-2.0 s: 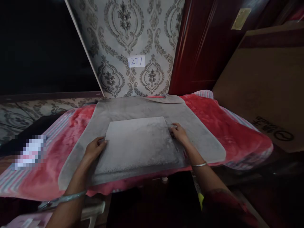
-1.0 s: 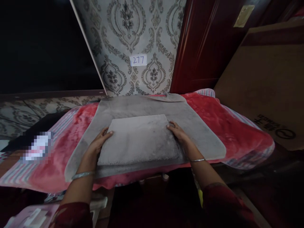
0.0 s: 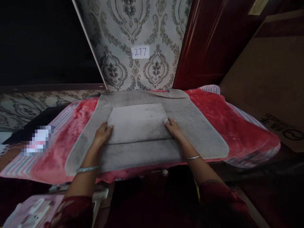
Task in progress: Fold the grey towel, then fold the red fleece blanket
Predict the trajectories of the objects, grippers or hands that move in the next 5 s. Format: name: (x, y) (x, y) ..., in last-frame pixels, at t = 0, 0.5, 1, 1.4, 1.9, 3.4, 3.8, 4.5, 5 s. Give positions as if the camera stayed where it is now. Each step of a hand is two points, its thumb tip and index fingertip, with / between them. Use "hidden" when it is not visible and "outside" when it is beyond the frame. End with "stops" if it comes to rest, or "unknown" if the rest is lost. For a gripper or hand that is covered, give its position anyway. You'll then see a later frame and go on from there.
small folded grey towel: (138, 124) (140, 123) (140, 123) (140, 123) (140, 123) (138, 123) (134, 101) (140, 137) (137, 137)
left hand: (111, 126)/(107, 123) (113, 128)/(108, 123) (158, 130)/(157, 121) (133, 132)/(129, 123) (127, 121)/(126, 114) (120, 113)/(117, 113) (106, 97)/(103, 95) (120, 137)/(126, 129) (140, 132)/(137, 122)
right hand: (164, 122)/(166, 118) (166, 125)/(168, 118) (160, 128)/(157, 120) (160, 128)/(158, 120) (157, 117)/(155, 110) unknown

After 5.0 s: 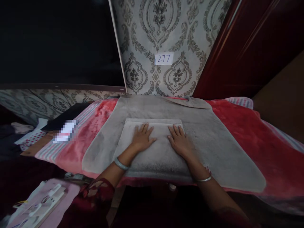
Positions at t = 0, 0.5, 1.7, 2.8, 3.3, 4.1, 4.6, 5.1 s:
small folded grey towel: (153, 147) (153, 147) (153, 147) (152, 146) (152, 146) (158, 146) (159, 146) (161, 134)
left hand: (154, 138)/(151, 127) (127, 127)/(123, 123) (146, 125)/(147, 118) unknown
right hand: (169, 136)/(169, 128) (173, 133)/(175, 125) (165, 124)/(164, 116) (177, 128)/(180, 124) (175, 126)/(178, 127) (194, 161)/(191, 156) (195, 145)/(191, 141) (193, 120)/(195, 107)

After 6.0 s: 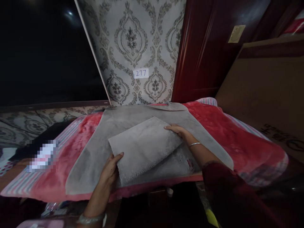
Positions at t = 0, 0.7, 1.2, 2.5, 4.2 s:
small folded grey towel: (144, 148) (139, 159) (137, 161) (142, 147) (295, 198)
left hand: (124, 153)/(123, 147) (113, 163)/(111, 159) unknown
right hand: (163, 126)/(165, 127) (165, 140)/(166, 143) (145, 134)/(141, 129) (160, 129)/(159, 128) outside

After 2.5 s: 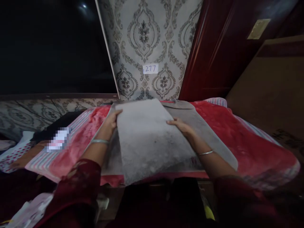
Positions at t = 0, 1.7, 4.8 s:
small folded grey towel: (148, 139) (299, 195) outside
left hand: (120, 112)/(126, 116) (240, 134)/(228, 120) (139, 135)/(136, 127)
right hand: (166, 124)/(165, 123) outside (298, 197)/(288, 180)

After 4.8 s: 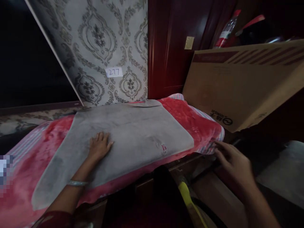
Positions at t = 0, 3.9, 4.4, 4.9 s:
large grey towel: (126, 139) (142, 137) (142, 135) (132, 137)
left hand: (112, 142)/(108, 134) (67, 134)/(64, 134) (69, 135)/(68, 135) (94, 132)/(93, 131)

